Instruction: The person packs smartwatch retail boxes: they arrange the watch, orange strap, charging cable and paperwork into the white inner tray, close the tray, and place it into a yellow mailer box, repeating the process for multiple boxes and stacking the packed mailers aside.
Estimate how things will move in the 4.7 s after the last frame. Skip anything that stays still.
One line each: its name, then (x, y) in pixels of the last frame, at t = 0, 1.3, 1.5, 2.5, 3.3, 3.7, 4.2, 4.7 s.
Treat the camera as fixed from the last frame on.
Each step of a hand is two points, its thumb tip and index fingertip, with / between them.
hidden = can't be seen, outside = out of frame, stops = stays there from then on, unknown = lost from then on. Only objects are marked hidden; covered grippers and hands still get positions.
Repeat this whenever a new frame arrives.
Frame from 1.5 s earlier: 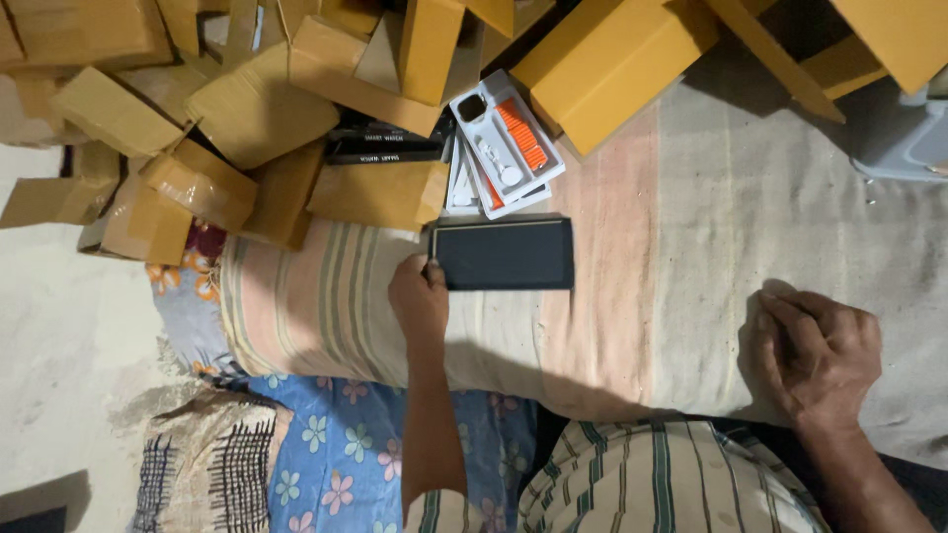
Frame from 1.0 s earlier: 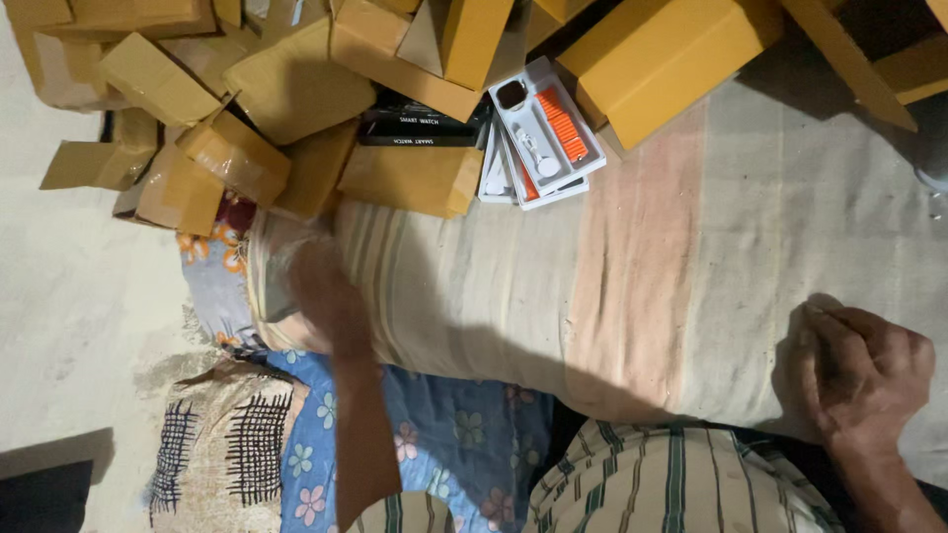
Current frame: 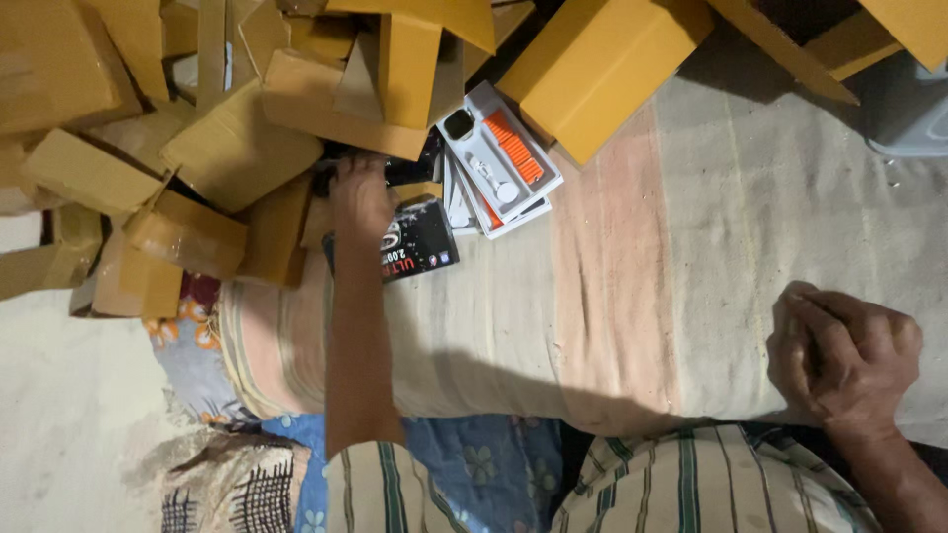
pair of black smartwatch box sleeves: (394, 163) (343, 224) (358, 214) stops
white inner tray: (499, 151) (499, 151) (499, 151) (484, 143) (493, 163) (506, 187) (537, 244) (531, 222)
white tray with silver watch and strap: (496, 218) (496, 218) (496, 218) (513, 205) (511, 236) (529, 273) (533, 356) (492, 315)
white tray with black watch and strap: (459, 204) (459, 204) (459, 204) hidden hidden hidden (567, 199) (567, 203)
smartwatch body: (459, 123) (459, 123) (459, 123) (455, 114) (473, 125) (482, 152) (523, 198) (520, 170)
orange watch strap: (514, 147) (514, 147) (514, 147) (488, 141) (501, 162) (514, 184) (543, 249) (541, 207)
left hand: (386, 190)/(379, 146) (396, 266)/(371, 211) (497, 249)/(450, 209) (532, 167)/(448, 128) (533, 197)/(457, 156) (554, 216)/(460, 174) (569, 302)/(500, 221) (597, 221)/(527, 168)
right hand: (800, 324)/(801, 310) (796, 324)/(798, 309) (799, 326)/(798, 310) (811, 326)/(815, 301) (811, 327)/(819, 306) (814, 324)/(819, 305) (817, 329)/(823, 301) (850, 281)/(912, 216)

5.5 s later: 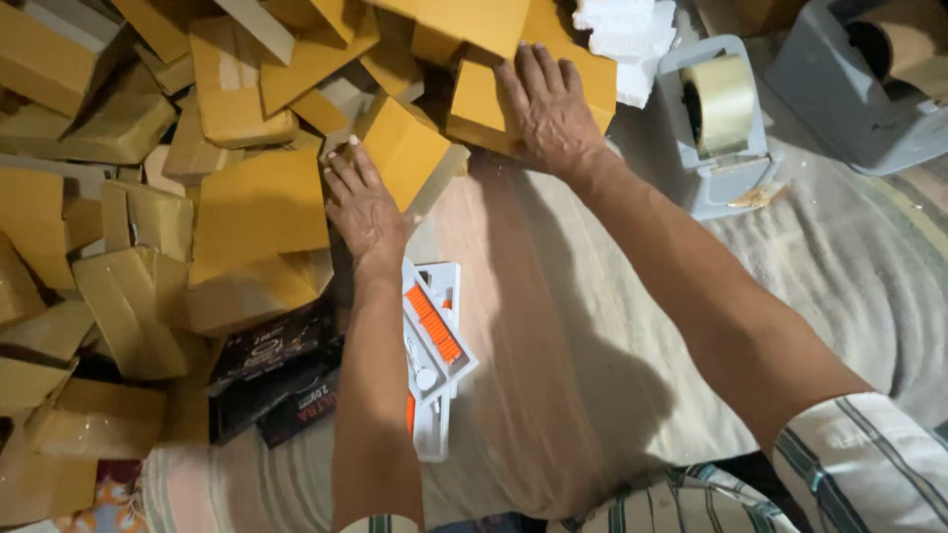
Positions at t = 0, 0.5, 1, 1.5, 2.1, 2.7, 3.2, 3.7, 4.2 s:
white inner tray: (430, 333) (430, 333) (417, 333) (557, 269) (662, 278) (675, 261) (625, 327) (531, 330) (595, 308)
white tray with silver watch and strap: (427, 420) (427, 420) (420, 394) (398, 360) (398, 370) (417, 323) (422, 330) stops
smartwatch body: (391, 302) (381, 308) (380, 303) (503, 241) (569, 239) (628, 237) stops
orange watch strap: (434, 323) (434, 323) (432, 322) (575, 255) (615, 276) (660, 299) stops
white charging cable: (421, 366) (421, 366) (416, 362) (551, 298) hidden hidden (705, 266) stops
yellow mailer box: (403, 155) (394, 183) stops
yellow mailer box: (533, 96) (537, 132) stops
left hand: (419, 214)/(347, 132) (398, 370)/(377, 350) (446, 421)/(416, 402) (431, 399)/(410, 382) (431, 429)/(404, 415) (473, 375)/(408, 346) (525, 405)/(483, 379) (585, 394)/(557, 360) (653, 393)/(617, 351)
right hand: (499, 146)/(490, 44) (597, 279)/(590, 241) (453, 352)/(450, 344) (624, 281)/(618, 284) (672, 339)/(705, 270) (696, 332)/(724, 269) (679, 332)/(626, 328) (629, 349)/(620, 327) (639, 269)/(643, 237)

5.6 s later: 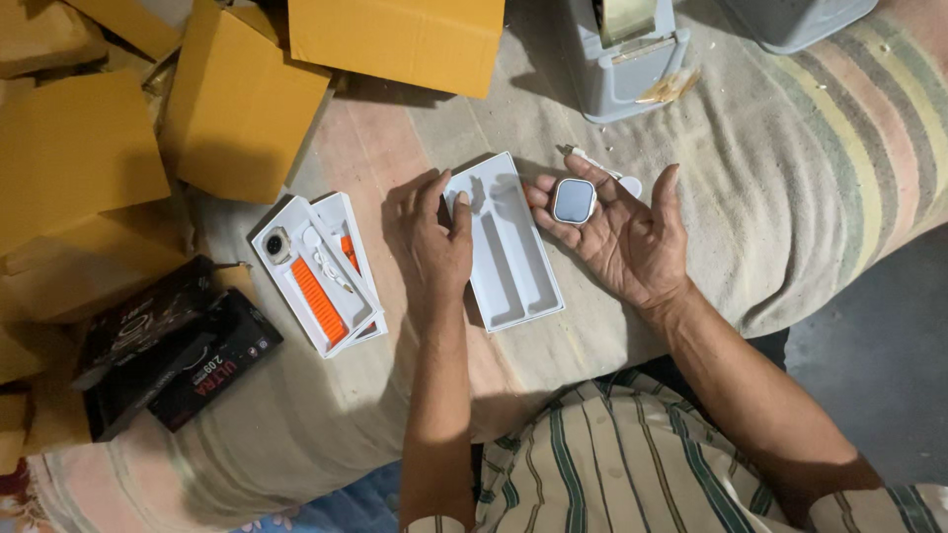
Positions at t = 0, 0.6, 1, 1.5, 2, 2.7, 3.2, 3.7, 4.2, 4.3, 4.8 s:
smartwatch body: (573, 200) (614, 216) (609, 216) (519, 198) (471, 205) (480, 216) (453, 217) (449, 188) (454, 184) (456, 188) (464, 194)
left hand: (461, 197)/(447, 173) (457, 196)/(447, 176) (449, 194)/(442, 174) (454, 204)/(491, 178) (403, 208)/(475, 173) (456, 210)/(466, 177) (393, 232)/(434, 189) (389, 195)/(435, 161) (458, 195)/(440, 161) (460, 193)/(439, 155) (454, 210)/(457, 179)
right hand: (681, 161)/(565, 161) (676, 151)/(572, 160) (666, 145)/(560, 161) (538, 139)/(522, 177) (610, 221)/(573, 230) (605, 242)/(576, 248) (605, 246)/(576, 252) (601, 247)/(575, 254) (595, 252)/(574, 258) (594, 251)/(575, 259) (588, 256)/(576, 266)

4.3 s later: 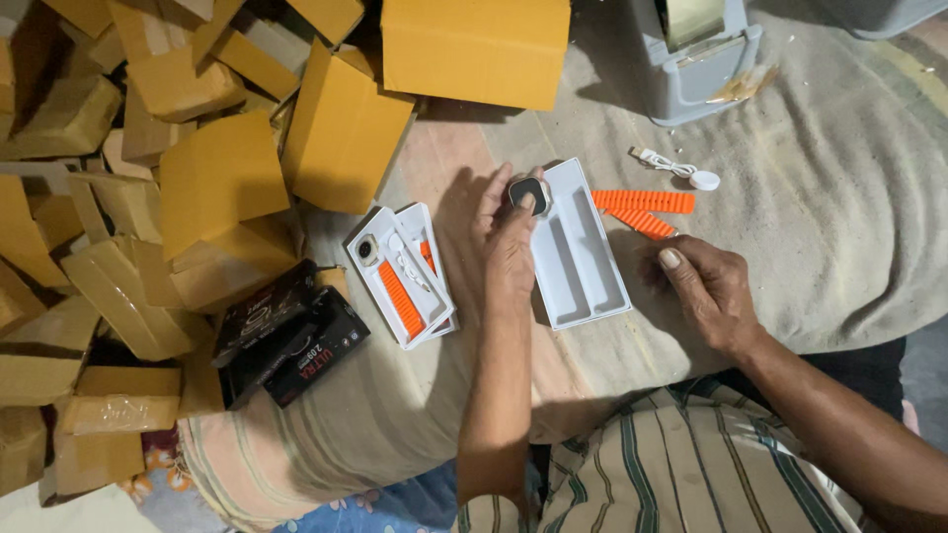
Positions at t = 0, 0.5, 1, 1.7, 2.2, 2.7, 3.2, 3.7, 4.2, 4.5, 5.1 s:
white tray with silver watch and strap: (398, 277) (398, 277) (398, 277) (398, 277) (398, 277) (398, 277) (398, 277) (393, 264) (404, 272) (488, 248) (469, 246)
white tray with black watch and strap: (425, 249) (425, 249) (425, 249) (425, 249) (425, 249) (425, 249) (425, 249) (425, 249) (425, 249) (425, 249) (404, 268)
white charging cable: (677, 169) (677, 169) (677, 169) (677, 169) (677, 169) (677, 169) (669, 160) (684, 140) stops
left hand: (530, 200)/(511, 166) (525, 217)/(528, 188) (531, 213)/(520, 189) (572, 232)/(530, 193) (585, 286)/(528, 234) (632, 300)/(567, 256) (608, 299)/(549, 256) (452, 287)/(384, 280) (456, 323)/(394, 301) (538, 298)/(472, 278) (433, 300)/(388, 299)
right hand: (667, 253)/(647, 262) (660, 258)/(648, 269) (657, 260)/(645, 269) (655, 260)/(644, 267) (678, 253)/(677, 231) (643, 209)/(671, 175) (643, 206)/(679, 189) (691, 193)/(704, 166) (700, 202)/(706, 177) (699, 205)/(711, 180) (688, 211)/(697, 168)

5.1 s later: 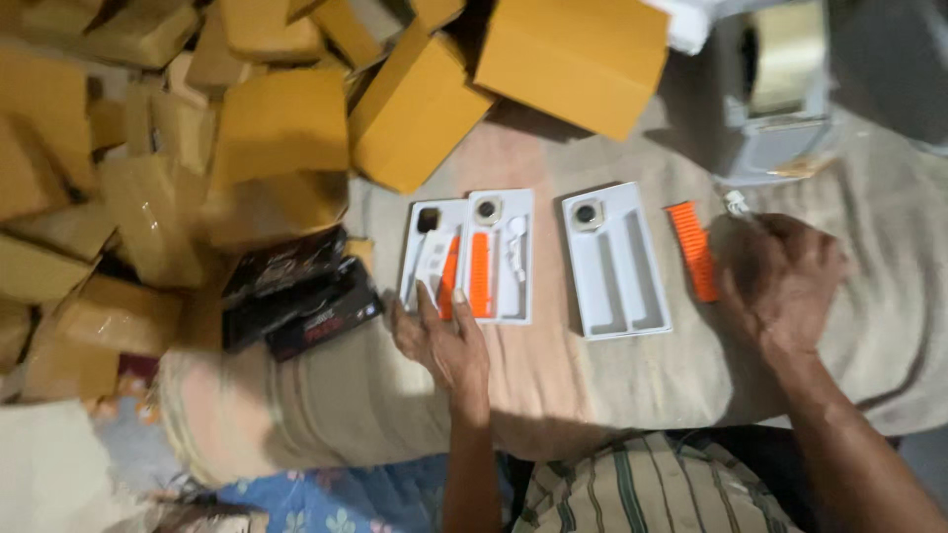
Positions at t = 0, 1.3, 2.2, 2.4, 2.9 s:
white charging cable: (741, 209) (767, 203) (731, 202) (721, 216) (704, 235)
left hand: (463, 296)/(419, 284) (648, 330)/(592, 268) (589, 161)/(582, 158) (605, 160)/(597, 169) (626, 163)/(613, 172)
right hand: (728, 271)/(747, 233) (725, 265)/(766, 232) (730, 245)/(737, 200) (716, 262)/(727, 211) (720, 274)/(717, 247)

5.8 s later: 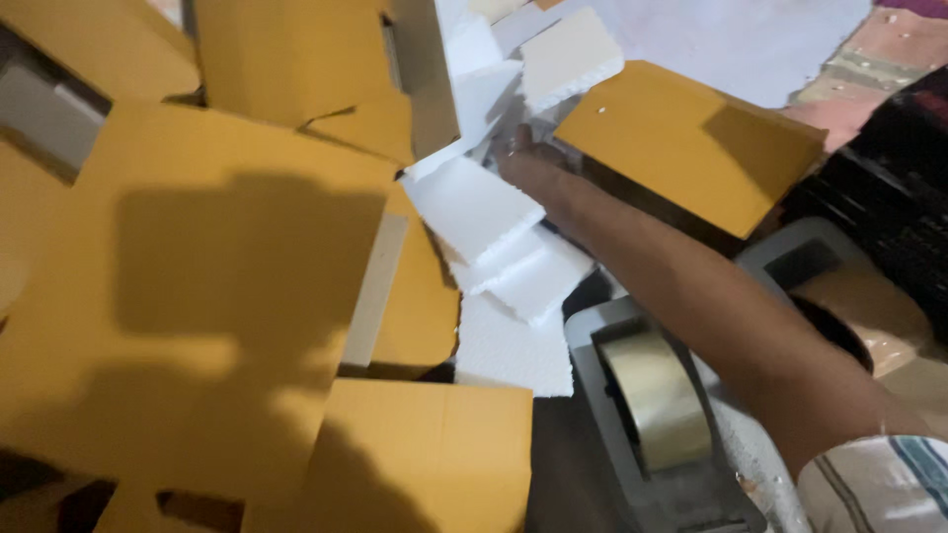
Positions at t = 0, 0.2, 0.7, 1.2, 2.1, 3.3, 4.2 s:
white paper leaflet: hidden hidden (546, 90) (613, 475) outside outside outside
left hand: (506, 509)/(490, 492) (506, 510)/(491, 492) (514, 522)/(499, 502) outside outside outside outside
right hand: (501, 167)/(506, 140) (532, 175)/(530, 163) (573, 73)/(571, 41) (682, 478)/(650, 446) (675, 289)/(671, 220) outside outside

